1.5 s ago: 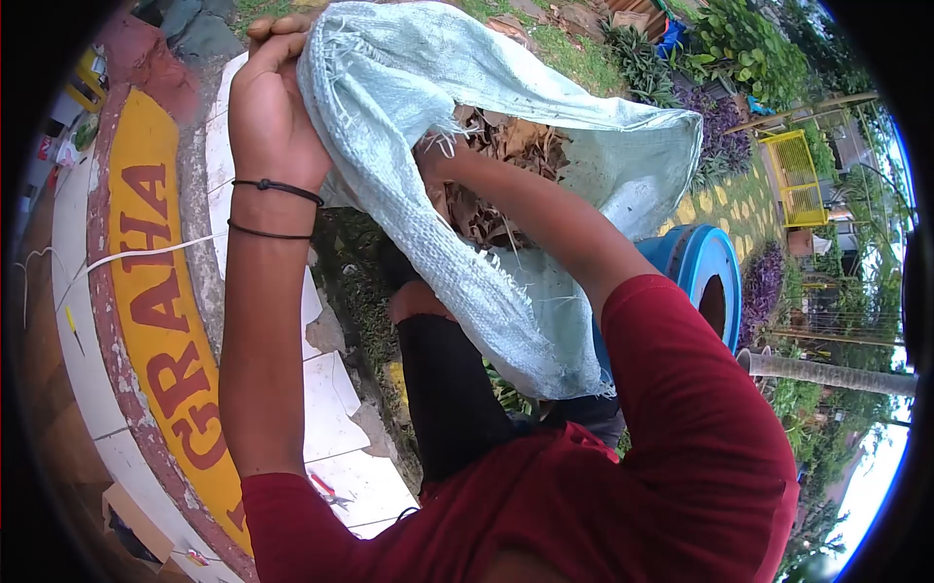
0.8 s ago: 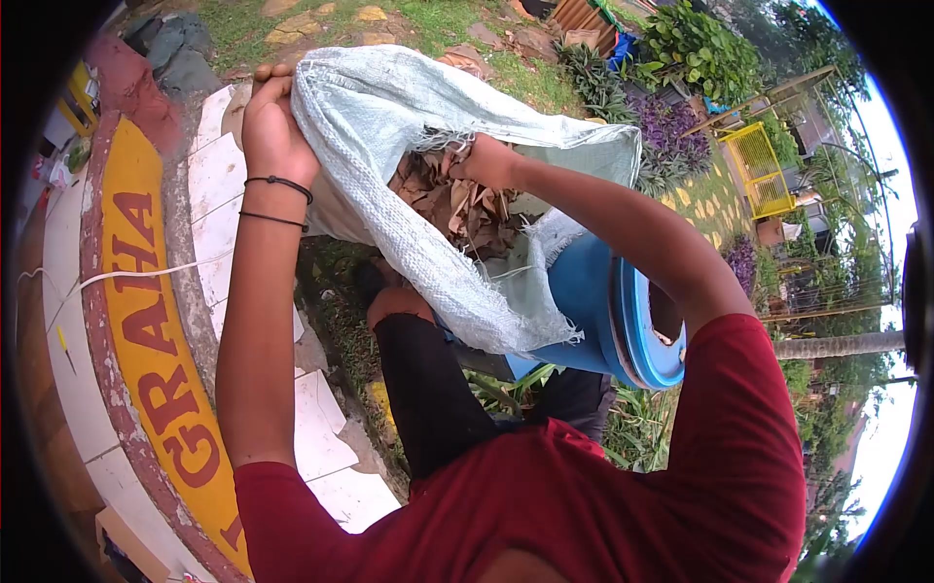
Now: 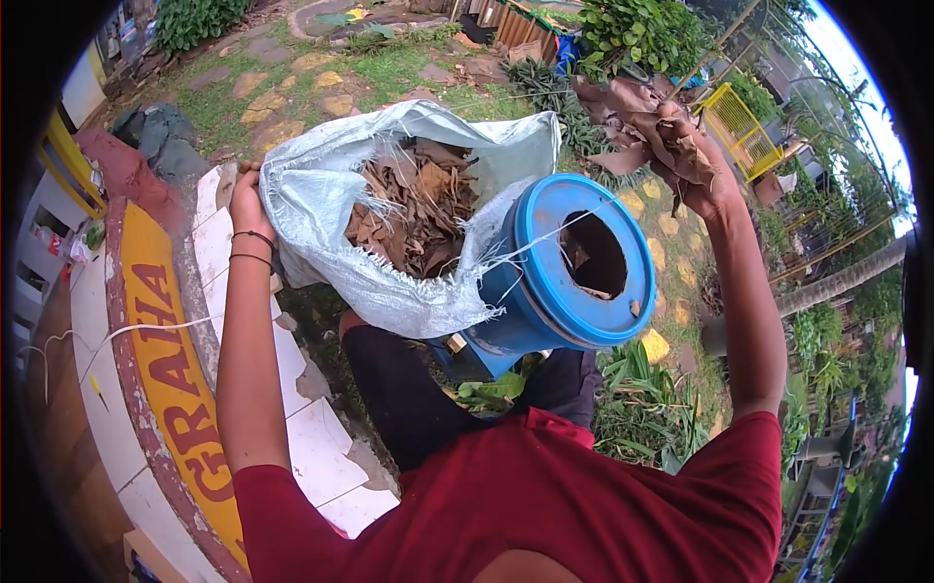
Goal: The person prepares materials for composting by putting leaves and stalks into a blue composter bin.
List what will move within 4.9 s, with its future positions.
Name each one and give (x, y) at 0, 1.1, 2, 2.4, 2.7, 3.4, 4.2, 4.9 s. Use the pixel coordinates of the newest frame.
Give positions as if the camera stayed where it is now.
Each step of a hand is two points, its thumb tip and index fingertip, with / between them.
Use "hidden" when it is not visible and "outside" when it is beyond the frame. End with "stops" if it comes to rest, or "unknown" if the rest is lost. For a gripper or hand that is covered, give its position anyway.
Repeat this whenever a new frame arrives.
pale blue woven sack: (397, 219) (418, 219) (418, 219) (426, 207) (382, 200) stops
handful of dry brown leaves: (642, 128) (576, 250) (586, 267) stops
red-handled pruning shears: (346, 539) (346, 539) (346, 539) (346, 539) (346, 539) (346, 539) (346, 539) (345, 509)
green plant stalk: hidden hidden hidden hidden hidden outside outside (350, 556)
left hand: (261, 170)/(254, 162) (562, 332)/(564, 299) (545, 192)/(507, 195) outside/(393, 2) (202, 82)/(199, 109) (384, 472)/(383, 472) (352, 549)/(344, 558) (349, 514)/(337, 514)
right hand: (679, 114)/(657, 109) (567, 282)/(562, 237) (666, 285)/(655, 265) (658, 261)/(649, 238) (664, 260)/(658, 235) (435, 431)/(418, 418) (413, 462)/(391, 451) (442, 460)/(435, 448)

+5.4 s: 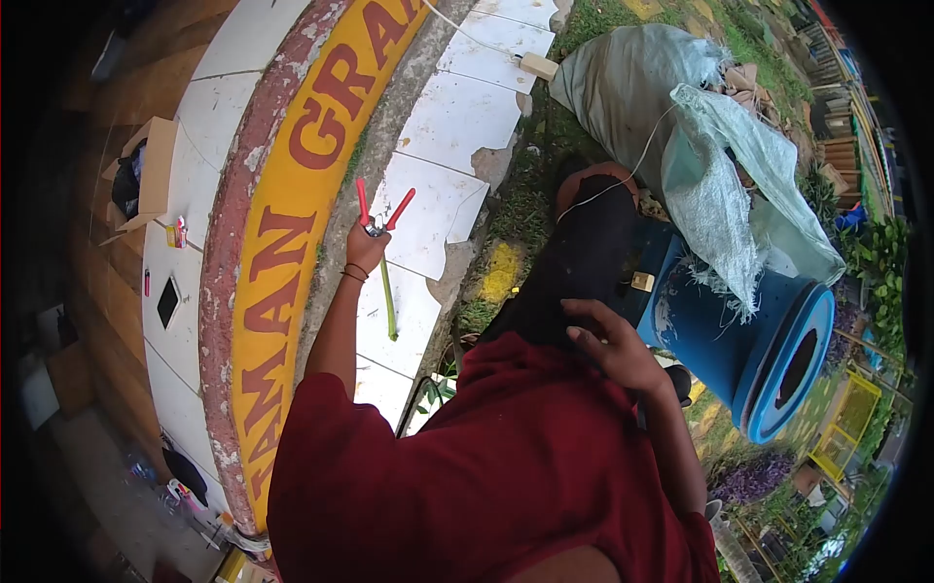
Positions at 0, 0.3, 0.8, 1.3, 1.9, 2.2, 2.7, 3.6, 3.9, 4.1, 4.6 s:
red-handled pruning shears: (375, 226) (374, 204) (889, 354) (850, 369) (850, 358) (848, 357) (849, 358) (850, 354) (851, 353) stops
green plant stalk: (388, 294) (399, 247) (795, 388) (836, 456) (846, 446) (839, 441) (830, 409) (844, 438) (818, 405) (836, 416) (825, 409)
left hand: (387, 234)/(376, 223) (397, 211)/(377, 195) (846, 323)/(866, 298) (836, 350)/(840, 346) (834, 346)/(840, 336) stops
right hand: (574, 333)/(570, 303) (467, 281)/(479, 209) (795, 372)/(775, 364) (849, 485)/(843, 472) (856, 426)/(838, 418) (843, 417)/(827, 407) (815, 378)/(806, 377) (857, 435)/(837, 428) (810, 397)/(799, 404) (842, 418)/(831, 421) (841, 420)/(832, 423)

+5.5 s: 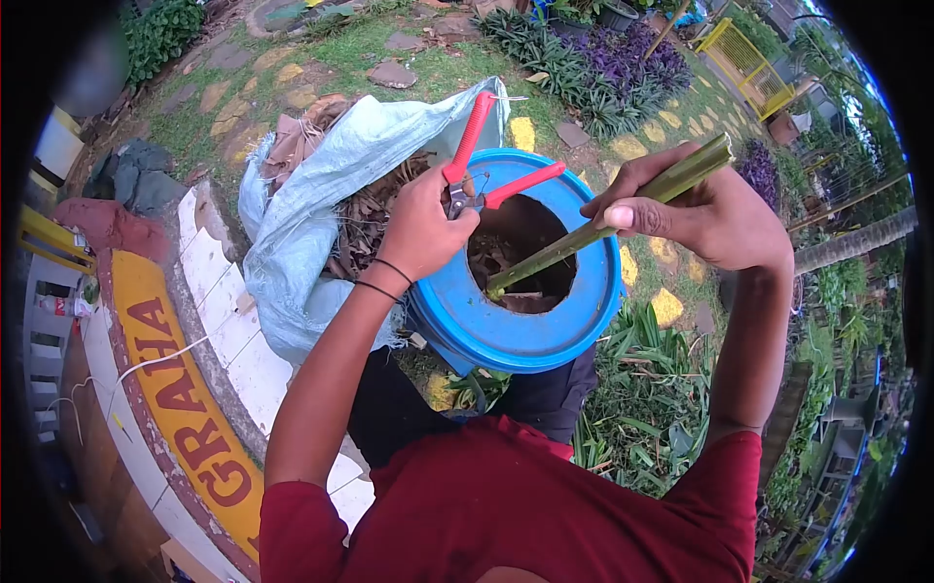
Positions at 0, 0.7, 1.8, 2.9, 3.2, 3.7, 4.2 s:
green plant stalk: (606, 223) (565, 237) (540, 252) (507, 274) (549, 225) (519, 248) (517, 252)
right hand: (602, 226)/(608, 226) (557, 252)/(555, 246) (536, 271)/(538, 263) (502, 289)/(506, 288) (531, 232)/(526, 227) (519, 263)/(515, 265) (517, 274)/(512, 275)

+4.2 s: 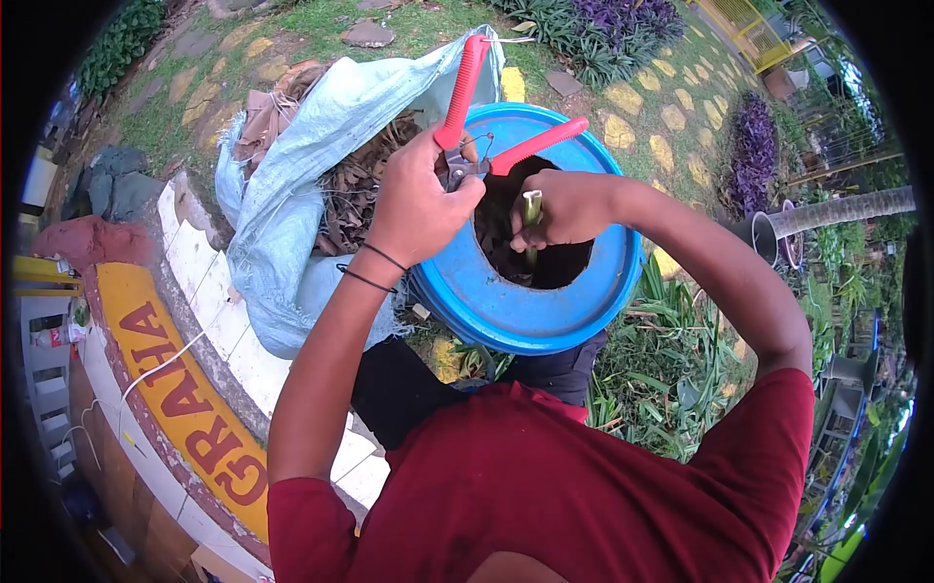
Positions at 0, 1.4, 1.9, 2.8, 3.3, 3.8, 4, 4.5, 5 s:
red-handled pruning shears: (464, 163) (462, 164) (461, 162) (462, 166) (442, 157) stops
green plant stalk: (531, 222) (517, 231) (498, 196) (514, 203) (525, 254) (526, 243) (530, 186) (536, 255) (537, 214)
right hand: (533, 246)/(527, 248) (513, 245)/(515, 241) (484, 211)/(487, 210) (508, 217)/(512, 201) (518, 267)/(521, 265) (514, 249)/(526, 245) (516, 212)/(533, 203) (535, 264)/(538, 257) (525, 212)/(524, 208)

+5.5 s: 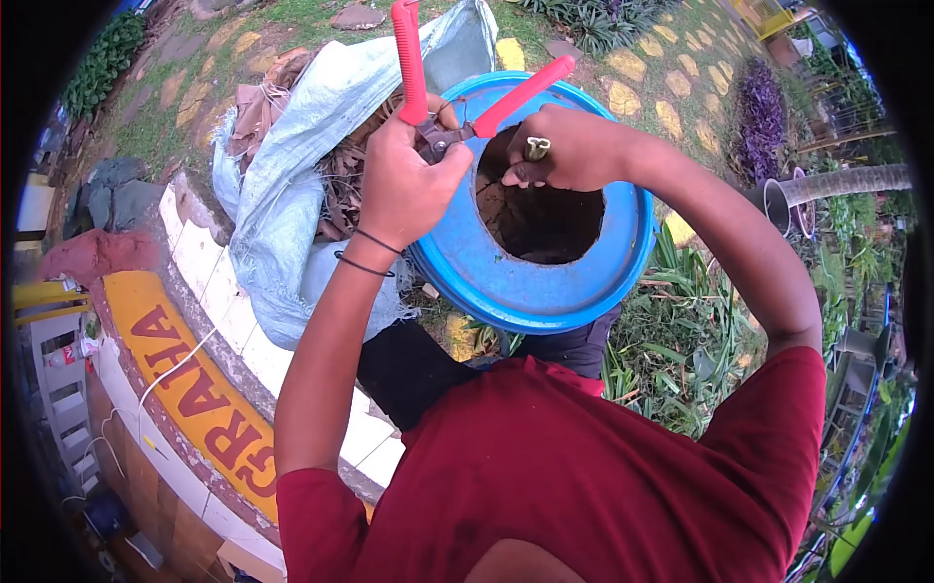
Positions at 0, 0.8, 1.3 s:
green plant stalk: (533, 153) (516, 178) (525, 154)
right hand: (519, 188)/(532, 187) (526, 179)/(521, 164) (518, 178)/(540, 163)

